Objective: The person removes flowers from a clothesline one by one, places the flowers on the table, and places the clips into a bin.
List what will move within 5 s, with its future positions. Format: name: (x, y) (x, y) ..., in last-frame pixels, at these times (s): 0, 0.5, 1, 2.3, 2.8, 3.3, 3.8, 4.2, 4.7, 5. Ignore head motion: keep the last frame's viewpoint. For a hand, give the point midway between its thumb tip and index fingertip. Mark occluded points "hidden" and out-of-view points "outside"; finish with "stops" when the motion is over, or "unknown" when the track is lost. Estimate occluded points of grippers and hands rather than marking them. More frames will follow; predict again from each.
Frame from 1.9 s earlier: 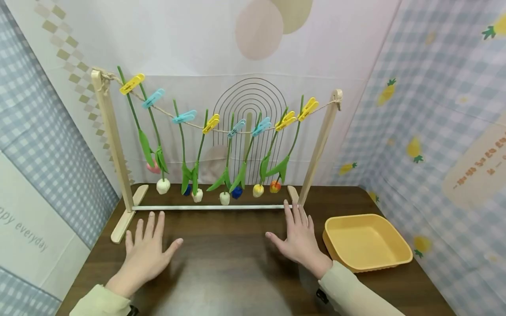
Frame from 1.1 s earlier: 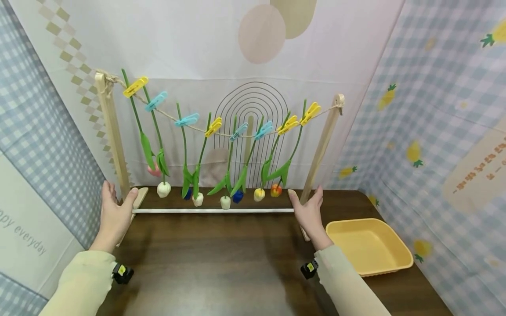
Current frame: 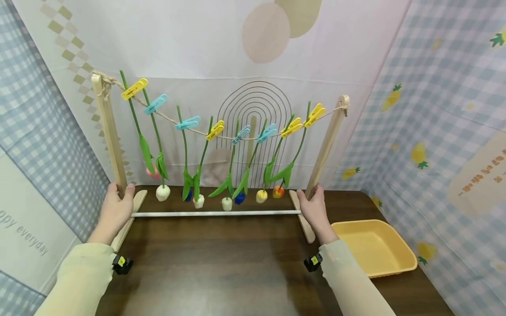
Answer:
wooden clothesline rack: (217, 213) (217, 210) (217, 209) (217, 203) stops

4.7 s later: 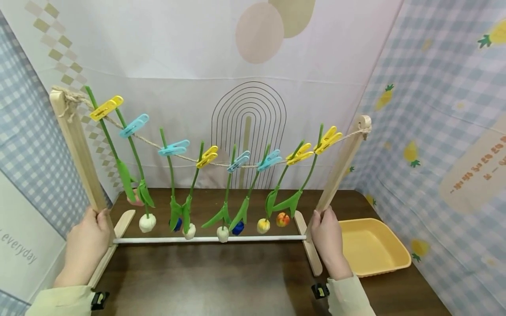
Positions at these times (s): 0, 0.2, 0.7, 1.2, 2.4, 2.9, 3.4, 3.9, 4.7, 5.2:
orange tulip: (300, 190) (300, 190) (300, 190) (301, 191) (301, 191) (301, 191) (305, 189) (309, 190) (298, 208) (276, 225)
yellow clothespin: (328, 140) (328, 139) (328, 139) (328, 140) (328, 140) (328, 140) (328, 145) (330, 149) (343, 149) (330, 177)
left hand: (103, 217) (103, 217) (105, 218) (117, 240) (303, 206) (321, 182) (317, 175) (319, 175) (307, 191) (290, 211)
right hand: (319, 211) (319, 211) (319, 211) (327, 221) (346, 138) (334, 132) (336, 136) (334, 143) (351, 147) (329, 182)

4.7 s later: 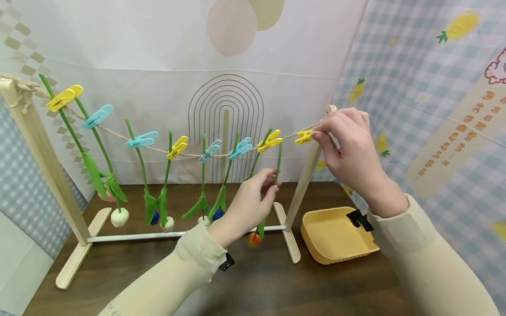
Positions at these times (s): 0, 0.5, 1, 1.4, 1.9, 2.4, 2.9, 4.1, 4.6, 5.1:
orange tulip: (270, 196) (247, 212) (221, 227) (201, 251) (179, 267) (154, 278) (153, 283) (182, 294) stops
yellow clothespin: (306, 136) (296, 164) (290, 199) (301, 207) (316, 220) (320, 233) (319, 238) (320, 247) stops
left hand: (279, 180) (262, 200) (239, 218) (221, 242) (210, 259) (205, 272) (198, 280) (231, 249) (246, 215) (260, 189)
right hand: (314, 134) (296, 169) (288, 203) (298, 212) (315, 224) (322, 234) (322, 239) (301, 220) (294, 185) (283, 149)

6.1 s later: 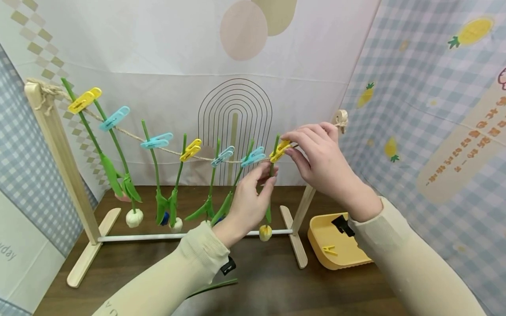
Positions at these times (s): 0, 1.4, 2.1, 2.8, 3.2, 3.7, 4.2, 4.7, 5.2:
yellow tulip: (268, 190) (251, 204) (220, 247) (183, 274) (175, 286) (175, 291) (177, 292) (176, 290) (177, 285)
yellow clothespin: (280, 150) (297, 152) (297, 184) (305, 216) (320, 225) (334, 228) (334, 236) (333, 237) (327, 234)
left hand: (278, 171) (268, 198) (243, 245) (221, 267) (219, 277) (217, 282) stops
right hand: (286, 144) (308, 152) (305, 186) (311, 216) (327, 224) (337, 229) (336, 234) (336, 235) (331, 232)

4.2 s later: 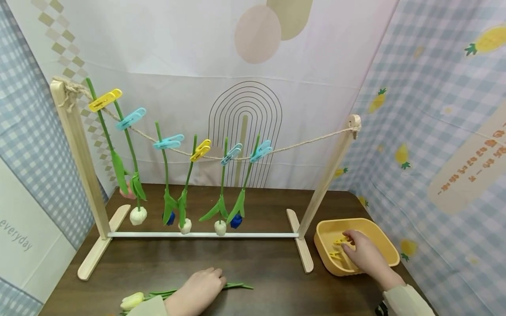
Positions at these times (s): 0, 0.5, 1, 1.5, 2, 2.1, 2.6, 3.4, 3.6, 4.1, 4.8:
yellow tulip: (185, 290) (187, 287) (188, 282) (197, 288) stops
blue tulip: (243, 190) (243, 190) (243, 190) (243, 190) (243, 190) (243, 190) (243, 190) (243, 190) (247, 192) (249, 196) (243, 205)
yellow clothespin: (342, 241) (341, 243) (336, 240) (333, 249) stops
light blue clothespin: (260, 151) (260, 151) (260, 151) (260, 151) (260, 151) (260, 151) (260, 151) (260, 153) (260, 155) (261, 163) (266, 158)
left hand: (221, 287) (221, 287) (223, 285) (235, 270) (235, 238) (236, 230) (247, 196) (255, 178) (256, 178) (259, 182) (252, 187)
right hand: (343, 240) (343, 242) (338, 237) (335, 233) (310, 223) (305, 217) (290, 178) (266, 148) (266, 149) (268, 156) (279, 157)

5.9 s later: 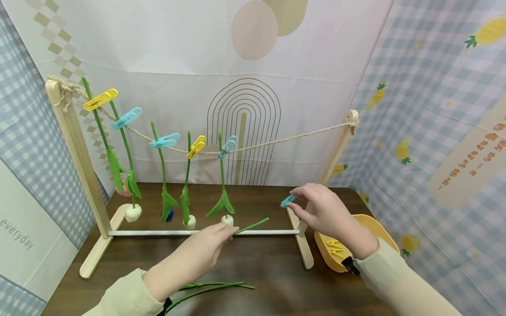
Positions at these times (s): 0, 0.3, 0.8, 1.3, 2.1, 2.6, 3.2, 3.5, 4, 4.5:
blue tulip: (216, 241) (211, 245) (200, 253) (191, 269) (183, 290) (181, 295) stops
light blue clothespin: (289, 201) (293, 207) (299, 213) (311, 223) (336, 232) (341, 239) (342, 243) (347, 254) stops
left hand: (236, 235) (231, 239) (223, 248) (220, 262) (219, 288) (217, 295) (218, 294) (220, 288) (227, 255) (220, 213)
right hand: (292, 202) (296, 208) (303, 214) (315, 223) (338, 232) (345, 239) (346, 243) (346, 238) (324, 227) (294, 199)

